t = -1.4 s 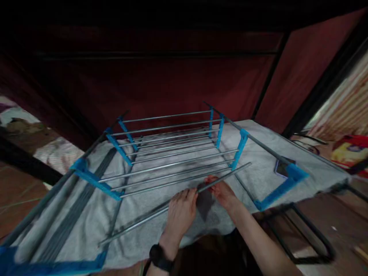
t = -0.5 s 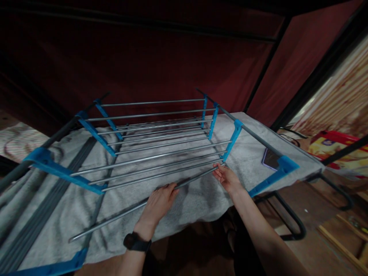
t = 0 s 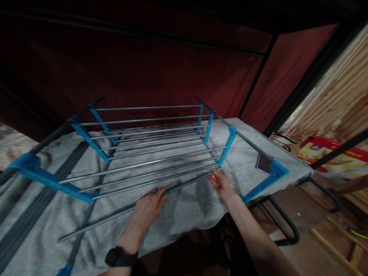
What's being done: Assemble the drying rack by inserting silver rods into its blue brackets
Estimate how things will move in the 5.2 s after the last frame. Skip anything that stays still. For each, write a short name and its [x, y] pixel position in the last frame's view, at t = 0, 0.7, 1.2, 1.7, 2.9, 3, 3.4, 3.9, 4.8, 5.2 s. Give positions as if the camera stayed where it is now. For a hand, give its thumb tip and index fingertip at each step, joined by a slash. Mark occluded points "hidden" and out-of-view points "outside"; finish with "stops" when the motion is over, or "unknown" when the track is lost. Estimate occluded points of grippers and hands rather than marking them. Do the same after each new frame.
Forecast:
silver metal rod: [162, 193] [164, 193] [162, 192] [165, 191] [173, 188] [172, 188] [171, 187] [170, 186] [168, 187] [164, 190]
left hand: [165, 196]/[165, 193] [166, 194]/[167, 192] [166, 193]/[167, 191] [167, 193]/[170, 190] [104, 210]/[102, 205] [104, 206]/[101, 202] [106, 201]/[97, 199] [113, 199]/[107, 197] [147, 191]/[143, 189] [156, 193]/[152, 191]
right hand: [212, 170]/[216, 172] [215, 170]/[217, 170] [220, 168]/[221, 168] [215, 170]/[220, 170] [225, 173]/[226, 172] [226, 174]/[226, 172] [225, 174]/[225, 172] [225, 174]/[224, 172] [218, 173]/[219, 172] [208, 178]/[211, 176]

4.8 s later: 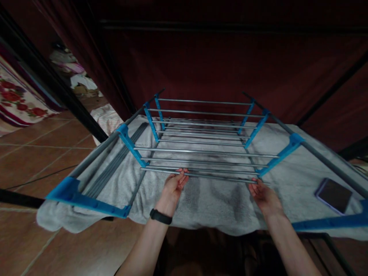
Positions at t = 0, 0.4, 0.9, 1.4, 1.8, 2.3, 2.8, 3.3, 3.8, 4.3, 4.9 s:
left hand: [185, 174]/[182, 171] [191, 178]/[189, 175] [193, 178]/[191, 174] [188, 177]/[189, 174] [183, 175]/[185, 174] [175, 173]/[178, 171] [158, 171]/[161, 167] [143, 170]/[144, 166] [148, 170]/[149, 166] stops
right hand: [257, 182]/[259, 181] [245, 183]/[249, 182] [240, 181]/[245, 181] [244, 179]/[246, 179] [247, 178]/[248, 178] [256, 178]/[256, 177] [267, 182]/[261, 178] [270, 185]/[264, 180] [277, 185]/[270, 182] [276, 187]/[271, 181] [271, 186]/[270, 181]

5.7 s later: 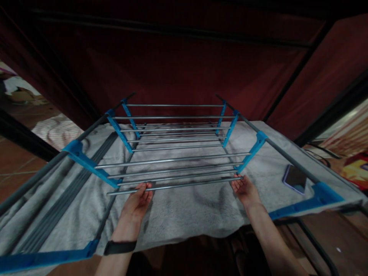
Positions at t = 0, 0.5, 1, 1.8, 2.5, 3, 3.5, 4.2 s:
left hand: [146, 188]/[143, 186] [150, 187]/[152, 183] [152, 188]/[152, 186] [156, 189]/[153, 186] [160, 191]/[158, 187] [130, 187]/[131, 185] [105, 199]/[100, 191] [111, 200]/[106, 196]
right hand: [243, 177]/[241, 177] [235, 177]/[236, 175] [238, 177]/[237, 175] [229, 180]/[234, 177] [239, 176]/[237, 176] [244, 177]/[241, 176] [243, 179]/[242, 176] [247, 182]/[248, 178]

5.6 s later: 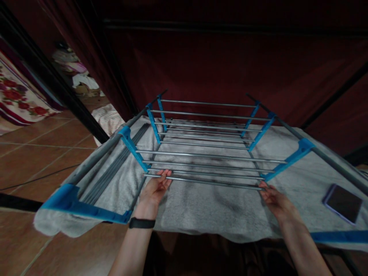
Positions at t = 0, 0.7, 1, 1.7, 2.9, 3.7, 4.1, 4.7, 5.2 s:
silver metal rod: [198, 182] [208, 181] [207, 181] [209, 182] [205, 186] [202, 184] stops
left hand: [166, 177]/[162, 172] [178, 179]/[174, 174] [179, 178]/[175, 173] [187, 182]/[185, 176] [205, 187]/[208, 186] [197, 190]/[206, 184] stops
right hand: [265, 190]/[271, 185] [254, 187]/[258, 184] [249, 186]/[254, 184] [240, 185]/[245, 185] [237, 186]/[240, 187] [251, 186]/[251, 184] [258, 188]/[259, 185] [255, 190]/[256, 185] [256, 190]/[257, 187]

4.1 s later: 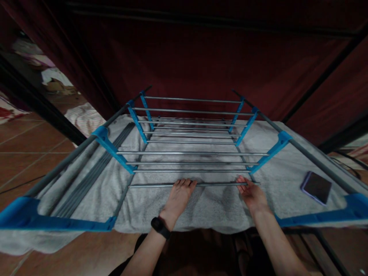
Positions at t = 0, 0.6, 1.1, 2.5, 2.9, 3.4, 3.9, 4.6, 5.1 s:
left hand: [187, 190]/[197, 184] [188, 188]/[197, 183] [188, 188]/[196, 182] [187, 184]/[199, 178] [185, 187]/[198, 179] [184, 190]/[196, 182] [186, 193]/[198, 186] [185, 190]/[191, 187] [182, 189]/[187, 187]
right hand: [244, 182]/[245, 178] [242, 183]/[243, 178] [243, 183]/[244, 180] [258, 181]/[255, 175] [257, 180]/[254, 173] [257, 183]/[250, 176] [244, 183]/[244, 182] [240, 185]/[240, 180] [237, 184]/[238, 180]

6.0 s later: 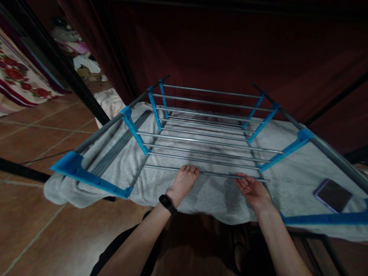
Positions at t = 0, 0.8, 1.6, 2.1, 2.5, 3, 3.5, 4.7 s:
left hand: [193, 175]/[198, 173] [187, 171]/[193, 170] [183, 169]/[186, 167] [180, 170]/[181, 168] [177, 169]/[177, 169] [162, 164]/[163, 164] [175, 168]/[178, 166] [155, 168]/[153, 165]
right hand: [245, 179]/[246, 174] [253, 175]/[255, 173] [261, 173]/[266, 176] [259, 173]/[265, 175] [259, 175]/[264, 174] [262, 177]/[269, 175] [253, 177]/[256, 173] [248, 184]/[249, 181]

